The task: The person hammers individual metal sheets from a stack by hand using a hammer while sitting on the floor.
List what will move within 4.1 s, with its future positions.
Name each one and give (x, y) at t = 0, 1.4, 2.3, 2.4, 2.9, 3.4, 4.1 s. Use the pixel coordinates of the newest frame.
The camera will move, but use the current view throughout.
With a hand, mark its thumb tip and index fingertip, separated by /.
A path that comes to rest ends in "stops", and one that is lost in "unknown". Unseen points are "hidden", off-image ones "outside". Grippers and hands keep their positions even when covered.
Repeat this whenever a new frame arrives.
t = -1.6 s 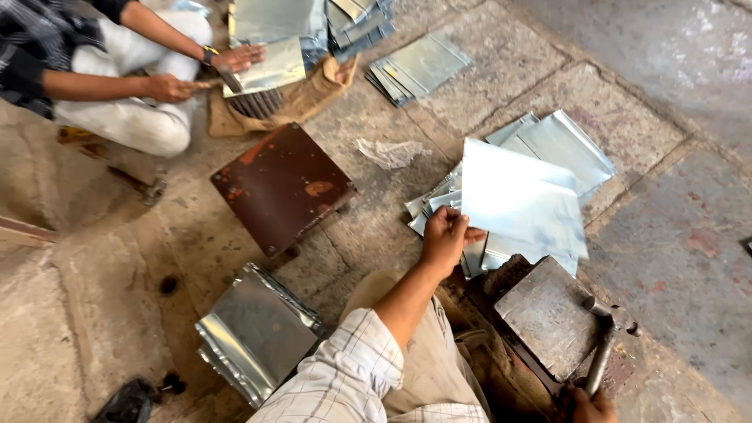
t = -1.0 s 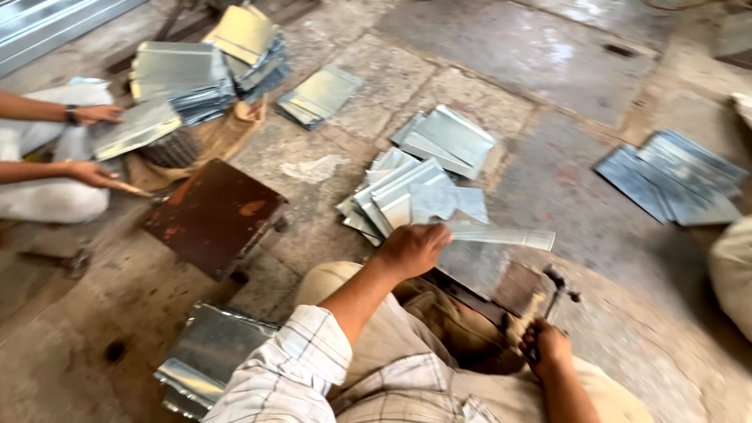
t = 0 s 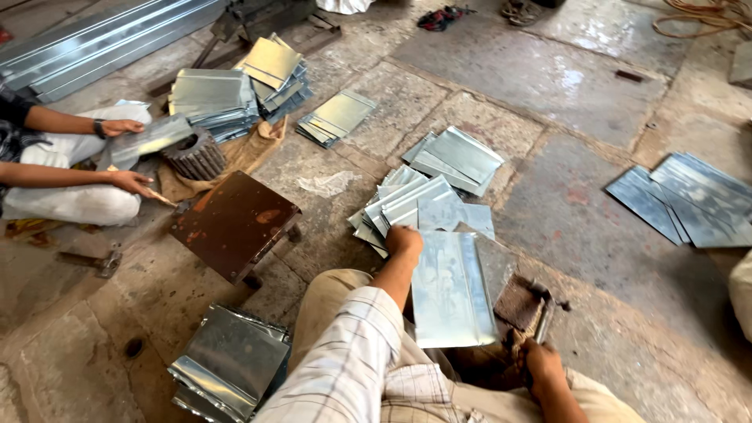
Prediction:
silver metal sheet: (452, 289) (447, 278) (448, 277) (447, 279) (450, 273) stops
hammer: (544, 322) outside outside outside (675, 204) (537, 263) (524, 280)
left hand: (413, 225)/(411, 229) (428, 270)/(415, 257) (429, 269)/(415, 246) (430, 270)/(416, 246) (428, 266)/(414, 240) (429, 263)/(418, 240) (430, 258)/(423, 239)
right hand: (524, 341)/(522, 346) (637, 298)/(652, 298) (686, 252)/(672, 253) (598, 267)/(594, 267) (631, 241)/(633, 248) (540, 303)/(546, 296) (533, 326)/(540, 317)

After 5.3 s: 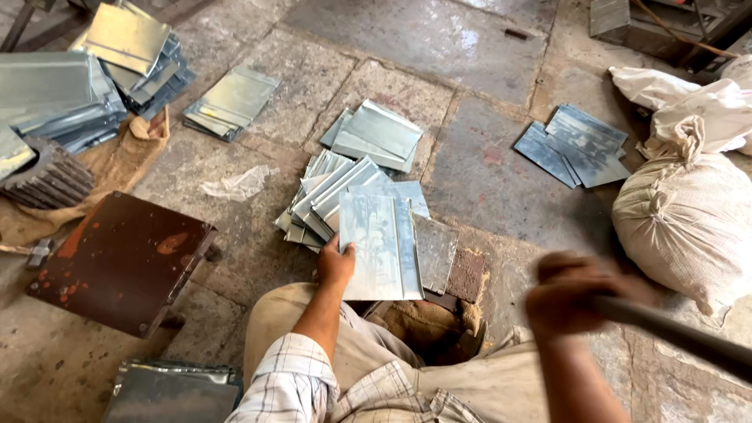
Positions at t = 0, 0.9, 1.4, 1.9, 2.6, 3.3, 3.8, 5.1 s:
silver metal sheet: (380, 247) (372, 237) (370, 241) (369, 238) (366, 236) (368, 235) (364, 235) (378, 242)
hammer: (681, 335) (440, 268) (696, 324) (548, 206) (528, 218) (525, 232) (454, 284) (717, 329)
left hand: (353, 244)/(346, 233) (343, 238)/(336, 228) (340, 240)/(332, 233) (336, 239)/(330, 238) (333, 236)/(329, 238) (333, 236)/(330, 238) (330, 236)/(327, 238) (353, 241)/(339, 251)
right hand: (543, 264)/(547, 264) (461, 303)/(467, 297) (529, 269)/(533, 271) (534, 266)/(533, 274) (518, 279)/(521, 279) (513, 291)/(518, 289) (473, 334)/(479, 328) (709, 336)/(684, 314)

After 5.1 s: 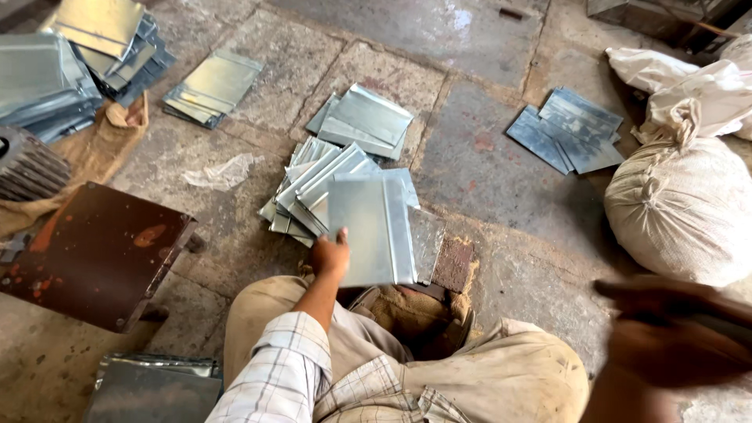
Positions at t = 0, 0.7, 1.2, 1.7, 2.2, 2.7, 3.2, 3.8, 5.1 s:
silver metal sheet: (370, 230) (355, 220) (355, 220) (359, 221) (364, 226) (363, 226) (365, 226) (368, 231) (371, 236)
hammer: (705, 323) (479, 229) (444, 258) (440, 276) (613, 307) (567, 224) (469, 235) (451, 256) (444, 259)
left hand: (345, 229)/(331, 240) (340, 223)/(317, 230) (341, 223)/(316, 229) (344, 224)/(318, 230) (346, 227)/(325, 234) stops
right hand: (697, 330)/(673, 307) (485, 265)/(482, 274) (458, 285)/(457, 296) (456, 295)/(451, 303) (537, 304)/(521, 285) (523, 271)/(509, 266) (475, 271)/(473, 283) (458, 289)/(460, 296) (452, 287)/(457, 296)

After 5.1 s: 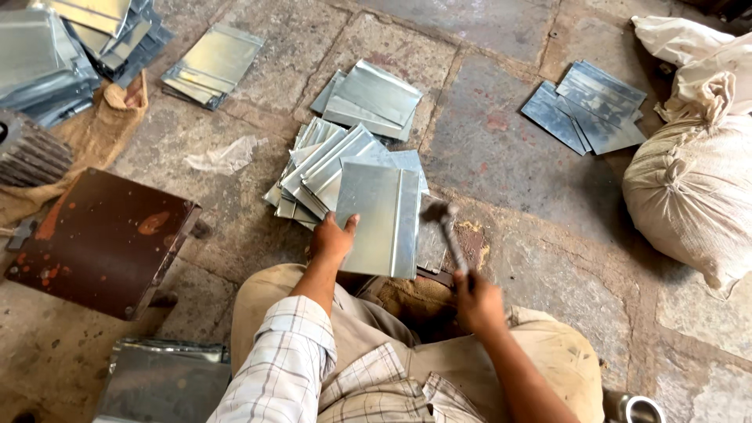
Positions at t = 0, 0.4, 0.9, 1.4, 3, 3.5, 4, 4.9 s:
silver metal sheet: (377, 220) (383, 230) (385, 230) (382, 235) (386, 243) stops
hammer: (451, 244) (659, 326) (580, 198) (457, 237) (658, 229) (522, 201) (456, 250) (566, 181)
left hand: (359, 218)/(333, 215) (363, 222)/(336, 217) (362, 223)/(336, 217) (360, 225)/(335, 218) (366, 232)/(342, 213) stops
right hand: (459, 273)/(465, 282) (587, 314)/(565, 291) (547, 251)/(540, 245) (470, 271)/(474, 284) (587, 268)/(566, 253) (525, 239)/(511, 253) (466, 272)/(473, 288) (537, 235)/(528, 244)

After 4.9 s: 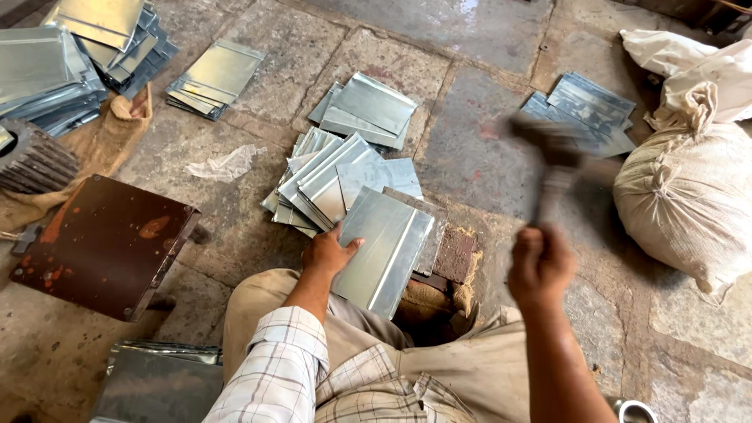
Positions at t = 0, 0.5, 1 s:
hammer: (550, 186) (473, 222) (450, 245)
right hand: (523, 237)/(516, 247) (477, 254)/(483, 269) (470, 259)/(471, 273)

